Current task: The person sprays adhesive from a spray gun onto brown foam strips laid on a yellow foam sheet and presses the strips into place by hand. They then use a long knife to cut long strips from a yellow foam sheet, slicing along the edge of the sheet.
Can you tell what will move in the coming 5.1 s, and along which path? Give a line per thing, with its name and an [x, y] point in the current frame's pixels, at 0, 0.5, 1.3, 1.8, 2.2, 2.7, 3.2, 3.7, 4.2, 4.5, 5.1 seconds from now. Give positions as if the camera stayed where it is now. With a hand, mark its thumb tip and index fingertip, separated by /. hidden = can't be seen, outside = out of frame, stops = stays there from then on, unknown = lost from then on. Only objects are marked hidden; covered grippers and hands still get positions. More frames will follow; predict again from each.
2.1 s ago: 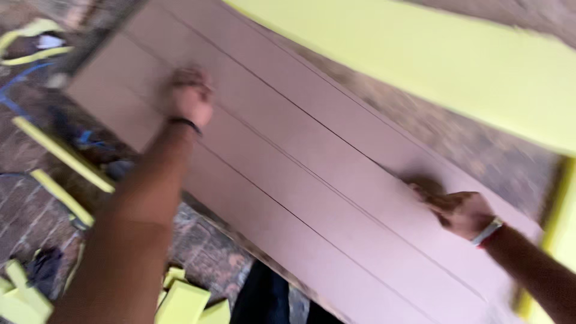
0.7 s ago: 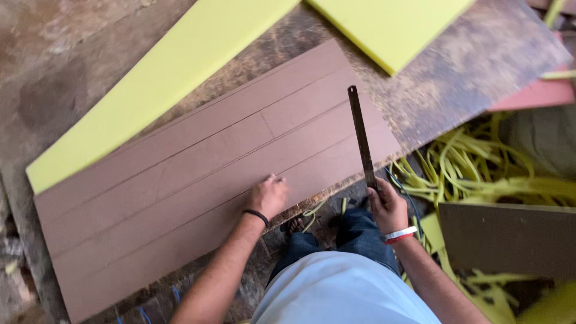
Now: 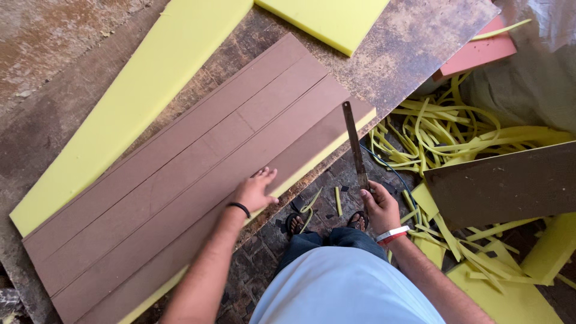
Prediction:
long steel blade knife: [355, 146] [371, 151] [403, 143] [382, 113] [362, 103] [361, 117] [377, 142] [416, 131] [415, 101] [431, 78] [397, 112]
long yellow foam strip with brown backing: [229, 221] [224, 208] [245, 210] [237, 207] [236, 207] [236, 207] [236, 209] [280, 170] [317, 144] [335, 130] [334, 135]
left hand: [278, 201]/[278, 169] [260, 175]/[246, 171] [307, 159]/[304, 152] [363, 123]/[348, 105] [359, 128]/[344, 108] [358, 130]/[342, 108] [357, 136]/[335, 106] [368, 134]/[367, 109] [393, 105]/[386, 86] [397, 97]/[396, 75] [398, 92]/[397, 72]
right hand: [362, 192]/[362, 183] [370, 197]/[370, 194] [410, 186]/[406, 192] [405, 138]/[402, 147] [386, 129]/[384, 138] [386, 143]/[385, 152] [400, 163]/[399, 170] [408, 170]/[401, 170] [401, 139]/[393, 140] [405, 123]/[396, 125] [384, 139]/[378, 145]

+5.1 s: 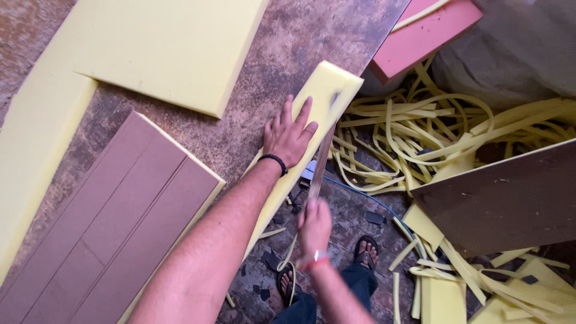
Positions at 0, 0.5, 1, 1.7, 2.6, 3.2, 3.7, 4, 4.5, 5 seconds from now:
long steel blade knife: [324, 148] [316, 130] [295, 163] [288, 164] [259, 215] [217, 319] [210, 310] outside outside outside
long yellow foam strip with brown backing: [270, 184] [277, 184] [255, 203] [238, 238] [223, 248] [219, 258] [200, 301] [197, 303] [192, 309] [195, 302]
left hand: [315, 123]/[308, 96] [312, 107]/[303, 84] [243, 239]/[242, 206] [268, 197]/[261, 163] [196, 314]/[189, 277] [201, 307]/[198, 269] outside/[171, 323] outside outside/[176, 323] outside/[174, 320]
right hand: [316, 190]/[310, 199] [303, 199]/[295, 210] [281, 235]/[272, 241] [278, 230]/[271, 241] [246, 274]/[239, 283] outside outside outside outside outside

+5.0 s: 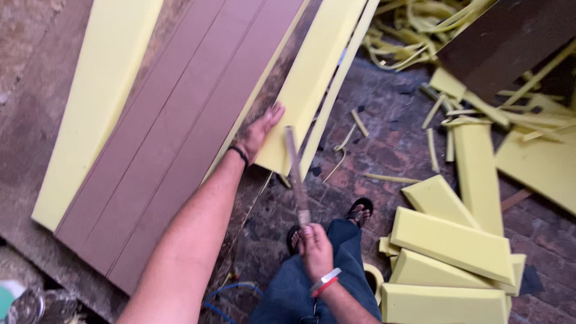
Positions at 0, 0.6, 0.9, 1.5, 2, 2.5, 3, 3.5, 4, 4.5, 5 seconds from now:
long steel blade knife: [296, 176] [469, 121] [473, 73] outside outside outside outside outside outside outside outside
long yellow foam strip with brown backing: [320, 50] [339, 9] [338, 14] outside [339, 2] outside outside [292, 50] [285, 76] [288, 74] [276, 54]
left hand: [271, 109]/[285, 105] [296, 139]/[277, 113] [289, 130]/[275, 118] [336, 28]/[312, 11] [345, 16]/[319, 21] outside outside [298, 35]/[291, 48] [282, 82]/[301, 96] [331, 35]/[330, 44] outside
right hand: [307, 225]/[301, 231] [461, 178]/[451, 183] [479, 136]/[469, 144] [489, 34]/[480, 44] outside outside outside outside outside/[352, 7] outside outside

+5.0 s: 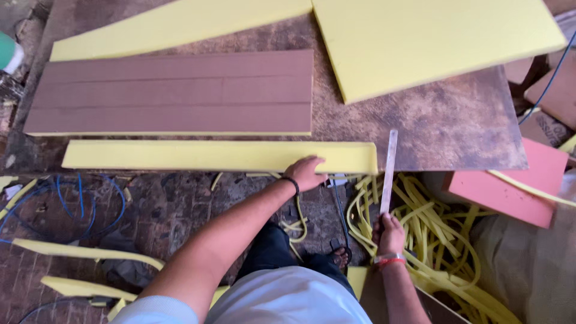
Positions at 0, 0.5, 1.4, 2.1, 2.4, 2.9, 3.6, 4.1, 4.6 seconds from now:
long steel blade knife: [389, 172] [371, 171] [358, 198] [361, 183] [339, 171] [246, 174] [238, 186] [374, 215] [369, 241]
long yellow foam strip with brown backing: [220, 157] [228, 159] [236, 158] [226, 157] [225, 154] [225, 154] [225, 154] [221, 181] [282, 200]
left hand: [327, 177]/[324, 160] [349, 198]/[348, 161] [334, 208]/[342, 163] [336, 198]/[346, 162] [308, 197]/[310, 181] [226, 176]/[235, 177] [211, 181]/[216, 182] [292, 191]/[304, 178] [311, 206]/[333, 190]
right hand: [385, 211]/[378, 216] [379, 203]/[372, 210] [362, 221]/[359, 228] [369, 222]/[367, 230] [357, 205]/[354, 213] [285, 185]/[287, 193] [279, 196]/[282, 203] [346, 248]/[343, 245] [330, 261]/[325, 255]

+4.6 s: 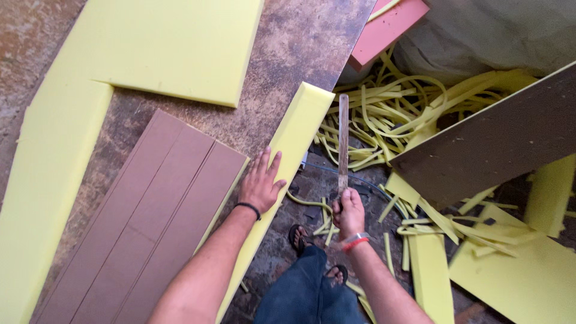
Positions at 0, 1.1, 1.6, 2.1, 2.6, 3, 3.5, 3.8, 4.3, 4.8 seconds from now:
long steel blade knife: [343, 142] [307, 120] [297, 127] [273, 198] [258, 245] [250, 247] [242, 264] [229, 309] [211, 323] outside
long yellow foam strip with brown backing: [261, 207] [260, 193] [257, 198] [256, 200] [241, 232] [232, 232] [224, 264] [217, 274] [205, 303] [200, 314]
left hand: [285, 181]/[278, 152] [272, 176]/[268, 147] [275, 169]/[270, 141] [275, 150]/[275, 127] [226, 276]/[223, 247] [238, 243]/[233, 217] [239, 234]/[239, 207] [223, 235]/[213, 202] outside/[180, 320] outside/[182, 311]
right hand: [346, 190]/[338, 191] [301, 167]/[294, 176] [290, 185]/[284, 191] [268, 243]/[261, 249] [254, 283]/[249, 286] [246, 289]/[239, 293] [238, 313]/[233, 322] outside outside outside

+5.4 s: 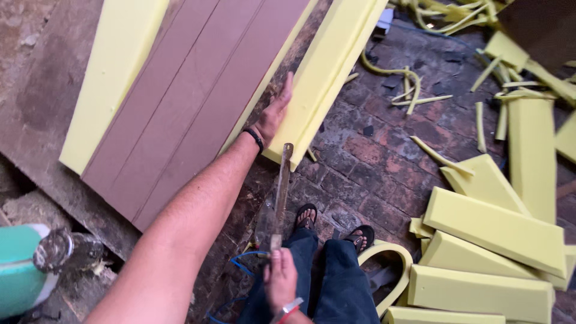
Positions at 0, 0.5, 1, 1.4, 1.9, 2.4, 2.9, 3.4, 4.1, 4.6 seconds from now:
long steel blade knife: [282, 195] [477, 215] outside outside outside outside outside outside [408, 47] [382, 21]
long yellow foam strip with brown backing: [333, 54] [358, 25] [382, 7] [445, 145] [542, 319] outside outside stops
left hand: [289, 90]/[289, 72] [303, 153]/[270, 121] [303, 155]/[290, 139] [332, 234]/[326, 218] outside outside [455, 296]/[450, 282] [388, 205]/[382, 204] [300, 58]/[281, 34] [287, 66]/[257, 35]
right hand: [278, 232]/[270, 237] [440, 288]/[426, 288] outside outside outside outside outside outside [432, 118]/[423, 130] [414, 76]/[407, 88]

